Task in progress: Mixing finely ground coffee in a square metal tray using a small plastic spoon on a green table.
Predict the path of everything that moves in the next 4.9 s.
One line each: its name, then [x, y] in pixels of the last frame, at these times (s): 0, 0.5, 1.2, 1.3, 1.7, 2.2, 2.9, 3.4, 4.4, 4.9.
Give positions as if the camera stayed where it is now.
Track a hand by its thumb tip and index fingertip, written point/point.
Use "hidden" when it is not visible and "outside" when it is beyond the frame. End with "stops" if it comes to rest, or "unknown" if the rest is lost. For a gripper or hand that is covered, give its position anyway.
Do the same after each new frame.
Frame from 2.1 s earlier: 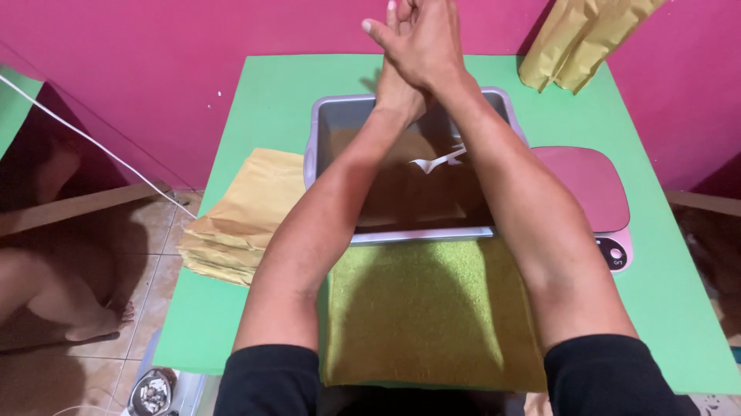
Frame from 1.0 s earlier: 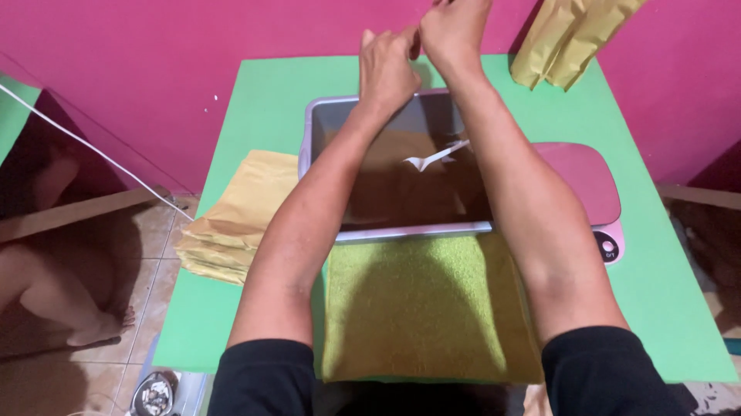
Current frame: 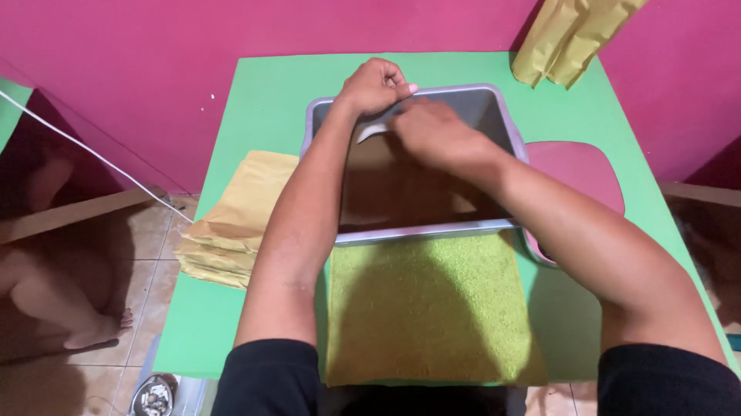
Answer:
small white plastic spoon: [382, 125] [421, 144] [426, 159] [414, 168] [397, 146] [410, 150] [379, 144] [380, 167] [397, 170] [399, 150]
right hand: [401, 135]/[396, 132] [428, 149]/[423, 149] [436, 163]/[424, 166] [431, 159]/[414, 171] [407, 140]/[407, 143] [422, 140]/[422, 140] [394, 137]/[397, 150] [388, 162]/[380, 174] [397, 175]/[395, 177] [408, 149]/[402, 157]

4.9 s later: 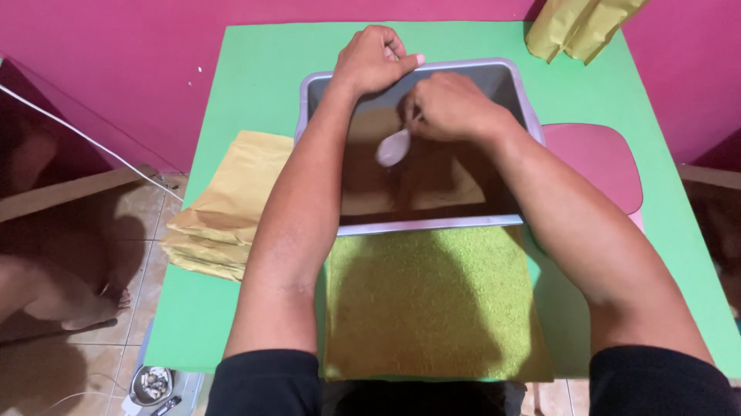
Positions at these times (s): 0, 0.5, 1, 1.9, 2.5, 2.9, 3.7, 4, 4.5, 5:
small white plastic spoon: [403, 135] [390, 150] [388, 160] [400, 161] [407, 161] [424, 141] [438, 117] [474, 157] [467, 79] [465, 143]
right hand: [412, 133]/[405, 142] [399, 142]/[396, 156] [388, 169]/[381, 178] [430, 173]/[432, 171] [405, 171]/[402, 178] [428, 135]/[429, 135] [450, 98]/[442, 108] [476, 135]/[472, 133] [448, 106]/[451, 106] [465, 148]/[462, 124]

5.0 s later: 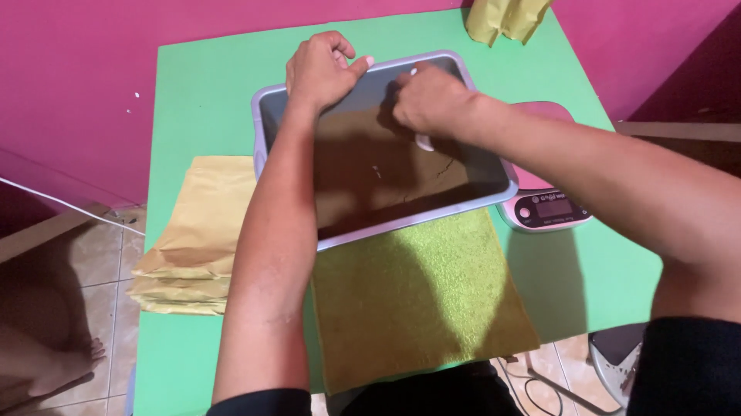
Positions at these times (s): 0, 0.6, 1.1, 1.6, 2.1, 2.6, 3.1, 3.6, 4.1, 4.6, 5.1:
small white plastic spoon: [423, 136] [397, 138] [409, 119] [408, 164] [420, 138] [399, 179] [391, 101] [401, 133] [383, 158] [425, 145] [423, 166]
right hand: [423, 141]/[416, 119] [401, 146]/[417, 136] [418, 97]/[420, 94] [405, 163]/[420, 157] [435, 128]/[441, 129] [410, 177]/[404, 166] [381, 126]/[376, 125] [401, 129]/[417, 125] [393, 145]/[389, 146] [466, 130]/[452, 131] [458, 117]/[452, 130]

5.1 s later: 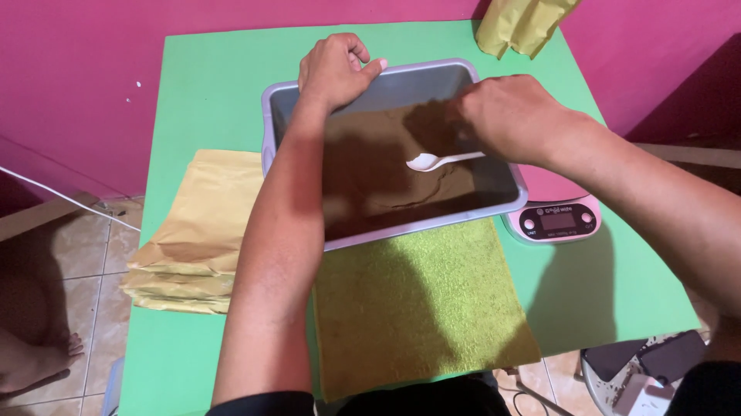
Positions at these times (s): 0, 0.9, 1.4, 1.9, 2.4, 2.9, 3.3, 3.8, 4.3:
small white plastic spoon: [445, 159] [445, 159] [445, 159] [445, 159] [436, 168] [436, 147] [415, 110] [422, 91] [445, 141]
right hand: [471, 123]/[464, 136] [453, 153]/[463, 162] [432, 159]/[437, 159] [487, 184]/[465, 182] [480, 185]/[460, 183] [458, 162]/[470, 165] [406, 106]/[413, 105] [420, 93]/[432, 110] [424, 165]/[426, 172]

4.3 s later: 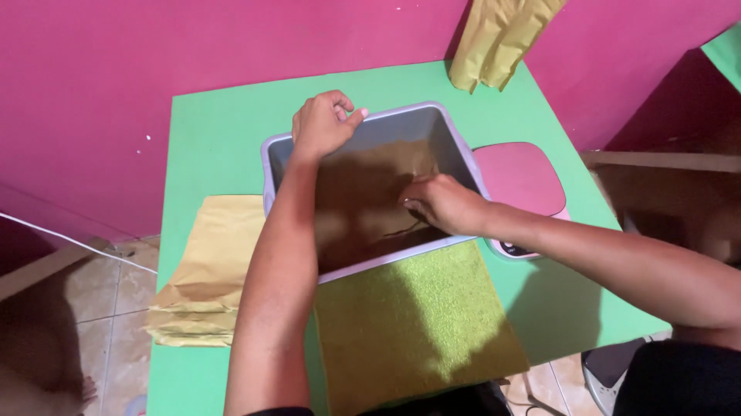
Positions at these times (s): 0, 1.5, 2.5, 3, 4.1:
small white plastic spoon: [411, 192] [326, 167] [311, 163] [321, 156] [319, 219]
left hand: [362, 115]/[352, 113] [336, 95]/[335, 100] [330, 90]/[323, 97] [340, 101]/[330, 107] [344, 99]/[333, 105]
right hand: [404, 202]/[406, 208] [334, 168]/[343, 177] [321, 169]/[313, 169] [329, 156]/[321, 157] [325, 214]/[317, 214]

